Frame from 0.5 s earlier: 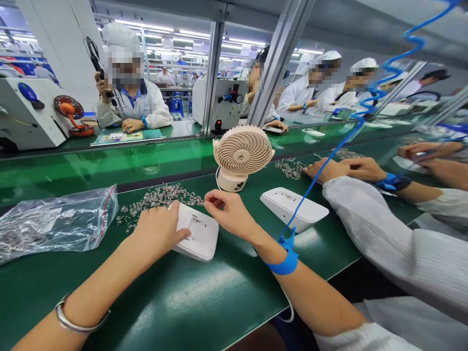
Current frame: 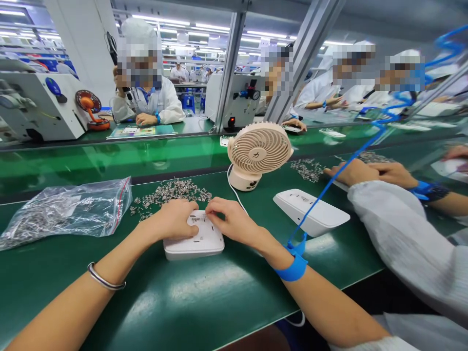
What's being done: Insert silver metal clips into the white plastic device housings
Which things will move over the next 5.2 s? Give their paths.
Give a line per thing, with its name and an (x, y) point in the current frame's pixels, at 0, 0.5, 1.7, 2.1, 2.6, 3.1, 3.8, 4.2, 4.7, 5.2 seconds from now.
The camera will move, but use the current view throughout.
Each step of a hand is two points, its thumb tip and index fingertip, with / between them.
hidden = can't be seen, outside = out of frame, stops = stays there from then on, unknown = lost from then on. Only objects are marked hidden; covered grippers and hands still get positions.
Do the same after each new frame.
white plastic device housing: (194, 236) (193, 237) (196, 237) (196, 236) (178, 255) (31, 302) outside stops
white plastic device housing: (310, 212) (310, 212) (310, 212) (310, 212) (310, 212) (277, 219) (200, 270) stops
left hand: (195, 227)/(198, 214) (195, 223)/(197, 217) (202, 217)/(198, 214) (198, 220)/(203, 209) (190, 242)/(199, 248) (96, 258)/(95, 269) (164, 198)/(163, 204) (164, 201)/(165, 191) (161, 186)/(165, 187) (156, 180)/(158, 183)
right hand: (211, 213)/(206, 221) (208, 216)/(206, 223) (216, 226)/(204, 227) (214, 219)/(206, 217) (216, 228)/(218, 216) (275, 229)/(276, 216) (204, 227)/(200, 218) (186, 211)/(173, 193) (192, 185)/(190, 185) (194, 175)/(192, 169)

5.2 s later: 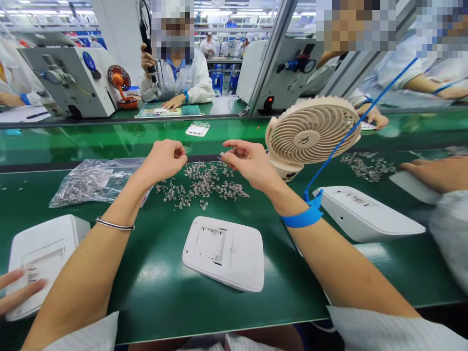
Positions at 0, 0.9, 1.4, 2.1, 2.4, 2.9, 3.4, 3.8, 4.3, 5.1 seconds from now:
white plastic device housing: (224, 253) (224, 253) (224, 253) (224, 253) (224, 253) (228, 256) (232, 222) (221, 229) stops
left hand: (182, 159)/(184, 162) (190, 194)/(192, 196) (185, 184)/(189, 186) (184, 183)/(189, 184) (193, 184)/(190, 184) (232, 251)/(253, 213) (234, 215)/(238, 190) (224, 208)/(222, 206) (225, 208)/(224, 207) (235, 210)/(224, 208)
right hand: (223, 156)/(222, 150) (219, 165)/(217, 170) (215, 195)/(208, 199) (203, 191)/(200, 189) (201, 191)/(199, 193) (251, 180)/(247, 180) (241, 203)/(244, 205) (241, 212)/(238, 219) (242, 210)/(238, 218) (253, 216)/(238, 218)

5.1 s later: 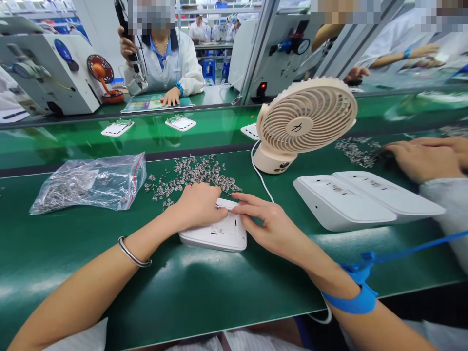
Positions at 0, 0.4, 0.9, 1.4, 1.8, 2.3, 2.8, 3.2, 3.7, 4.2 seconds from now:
white plastic device housing: (214, 227) (214, 227) (214, 225) (160, 226) (82, 244) (65, 245) (65, 245) hidden hidden hidden
left hand: (225, 207)/(215, 205) (226, 207)/(215, 205) (225, 207)/(216, 204) (196, 221)/(194, 236) (137, 215)/(135, 224) (161, 188)/(162, 186) (164, 165)/(165, 165) (225, 197)/(223, 203) (223, 180)/(226, 182) (231, 186)/(232, 175)
right hand: (244, 213)/(229, 215) (242, 214)/(226, 216) (241, 209)/(230, 209) (232, 195)/(231, 199) (229, 191)/(230, 197) (231, 192)/(227, 191) (232, 189)/(226, 185) (225, 199)/(221, 192) (235, 191)/(233, 195) (242, 177)/(242, 184)

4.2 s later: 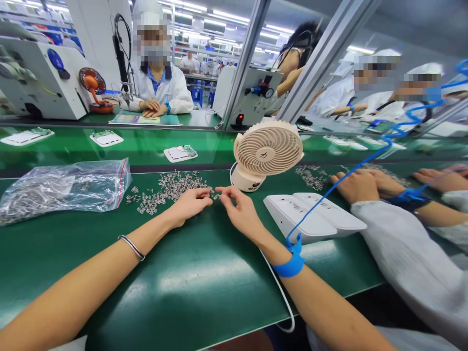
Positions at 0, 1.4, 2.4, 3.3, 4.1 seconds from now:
white plastic device housing: (298, 217) (277, 231) (215, 276) (191, 258) (191, 259)
left hand: (213, 201)/(214, 191) (254, 254)/(257, 239) (208, 249)/(216, 238) (190, 228)/(193, 236) (194, 229)/(194, 236)
right hand: (222, 194)/(222, 200) (312, 237)/(321, 240) (219, 199)/(222, 201) (212, 233)/(209, 241) (214, 235)/(210, 243)

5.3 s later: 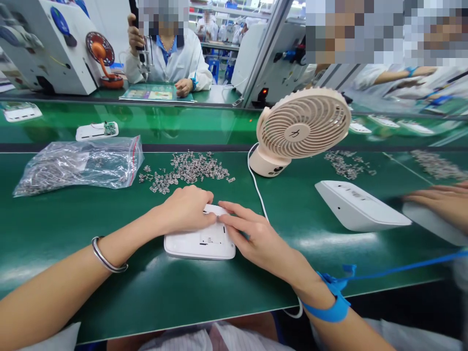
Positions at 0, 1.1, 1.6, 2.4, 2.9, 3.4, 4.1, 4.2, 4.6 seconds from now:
white plastic device housing: (200, 236) (188, 244) (116, 237) (98, 237) stops
white plastic device housing: (360, 206) (360, 206) (358, 212) (177, 247) (186, 220) (188, 219) (187, 224) stops
left hand: (213, 213)/(207, 211) (196, 221)/(210, 225) (173, 209)/(175, 215) (184, 226)/(180, 210) (182, 198)/(173, 197) (191, 194)/(174, 191) (203, 191)/(206, 201) (203, 190)/(206, 200) (200, 199)/(209, 194)
right hand: (229, 224)/(214, 221) (239, 199)/(239, 191) (339, 209)/(349, 206) (195, 180)/(199, 186) (224, 177)/(227, 178) (219, 191)/(219, 195) (211, 202)/(206, 200) (212, 200)/(207, 202) (217, 208)/(215, 213)

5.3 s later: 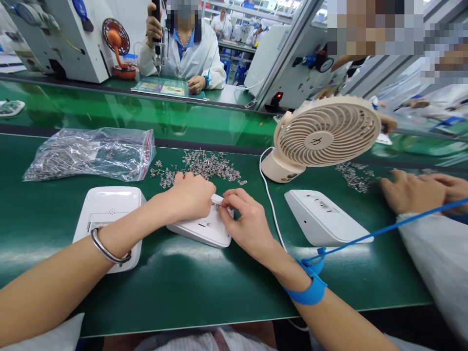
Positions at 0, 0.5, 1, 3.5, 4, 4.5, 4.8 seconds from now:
white plastic device housing: (202, 222) (204, 222) (204, 222) (41, 215) stops
white plastic device housing: (327, 217) (327, 217) (327, 217) (254, 230) (198, 228) stops
left hand: (205, 198)/(205, 201) (217, 200)/(209, 198) (217, 201)/(209, 199) outside/(275, 339) (254, 348)/(243, 324) (241, 241)/(236, 239) (225, 182)/(225, 183)
right hand: (225, 205)/(222, 211) (232, 207)/(226, 210) (233, 214)/(219, 213) (260, 253)/(277, 208) (243, 183)/(239, 178) (252, 184)/(250, 183) (243, 184)/(241, 180)

